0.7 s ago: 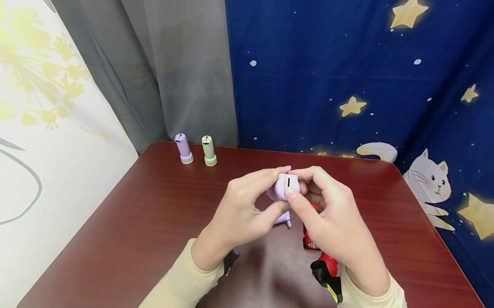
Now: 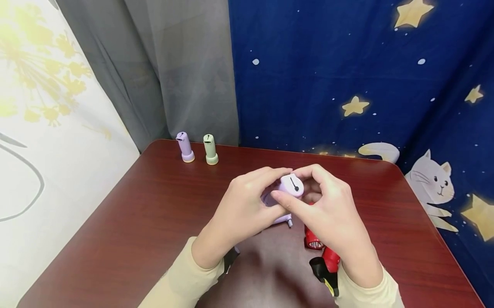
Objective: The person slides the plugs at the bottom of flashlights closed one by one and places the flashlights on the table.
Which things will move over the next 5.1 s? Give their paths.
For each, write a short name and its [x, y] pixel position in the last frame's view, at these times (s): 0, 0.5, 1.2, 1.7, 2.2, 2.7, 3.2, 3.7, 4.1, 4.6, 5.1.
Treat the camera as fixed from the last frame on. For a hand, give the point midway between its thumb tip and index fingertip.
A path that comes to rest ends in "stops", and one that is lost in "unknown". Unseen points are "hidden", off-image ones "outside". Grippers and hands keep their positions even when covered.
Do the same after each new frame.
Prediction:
left hand: [288, 187] [286, 181] [280, 183] [282, 181] [280, 181] [280, 181] [281, 180] [281, 180] [281, 180] [278, 179] [275, 188]
right hand: [279, 188] [288, 181] [281, 181] [284, 178] [283, 180] [283, 181] [283, 180] [282, 179] [281, 179] [278, 178] [285, 172]

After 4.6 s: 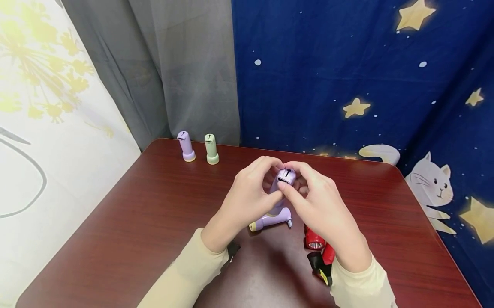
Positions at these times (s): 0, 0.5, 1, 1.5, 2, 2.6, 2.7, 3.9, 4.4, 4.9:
purple flashlight: [280, 189] [287, 186] [294, 183] [266, 163] [246, 155] [241, 155] [240, 156] [237, 151] stops
purple flashlight: [271, 219] [271, 219] [271, 219] [271, 219] [271, 219] [271, 219] [271, 219] [266, 215] [271, 218] [263, 191]
left hand: [278, 179] [275, 188] [269, 212] [269, 213] [269, 206] [275, 217] [276, 218] [265, 218] [267, 220] [258, 191]
right hand: [278, 178] [286, 173] [290, 169] [258, 149] [239, 143] [234, 145] [234, 145] [232, 141] [239, 134] [246, 134]

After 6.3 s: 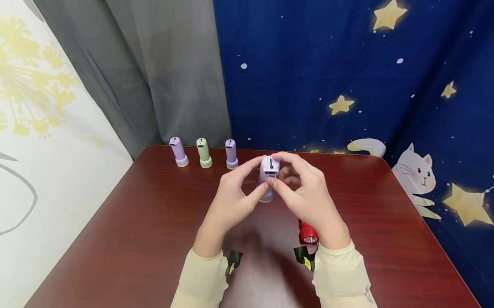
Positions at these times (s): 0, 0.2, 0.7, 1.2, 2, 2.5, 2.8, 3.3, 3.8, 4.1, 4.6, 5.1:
purple flashlight: [268, 178] [268, 181] [272, 178] [273, 175] [270, 171] [270, 172] [269, 173] [269, 171] [270, 170] [270, 171] [269, 173] [261, 197]
left hand: [265, 172] [269, 175] [267, 171] [270, 171] [271, 170] [271, 172] [270, 172] [269, 170] [267, 171] [267, 172] [264, 166] [255, 161]
right hand: [266, 170] [265, 172] [272, 167] [270, 169] [272, 162] [271, 164] [270, 165] [269, 164] [269, 167] [267, 168] [268, 165] [264, 169]

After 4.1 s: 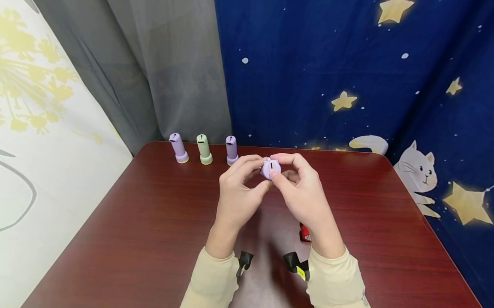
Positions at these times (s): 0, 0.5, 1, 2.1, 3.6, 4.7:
purple flashlight: [270, 169] [269, 171] [261, 196] [276, 184] [268, 150] [264, 153]
left hand: [267, 171] [264, 165] [255, 159] [275, 176] [261, 186] [263, 188]
right hand: [267, 166] [268, 164] [264, 168] [269, 169] [261, 136] [261, 140]

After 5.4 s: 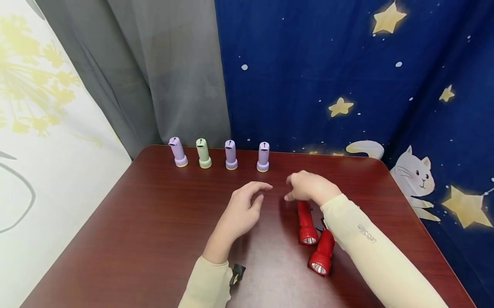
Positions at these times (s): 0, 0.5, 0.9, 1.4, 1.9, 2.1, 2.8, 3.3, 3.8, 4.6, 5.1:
red flashlight: [306, 222] [306, 222] [307, 224] [301, 221] [290, 213] [286, 212] [278, 214] [276, 195] [275, 195] [280, 185] [284, 182]
left hand: [262, 192] [263, 194] [266, 196] [266, 195] [266, 195] [265, 191] [272, 191] [270, 190] [272, 196] [275, 187] [277, 182]
right hand: [284, 193] [295, 213] [296, 214] [288, 206] [277, 195] [270, 194] [271, 188] [274, 187] [272, 188] [272, 180] [275, 176]

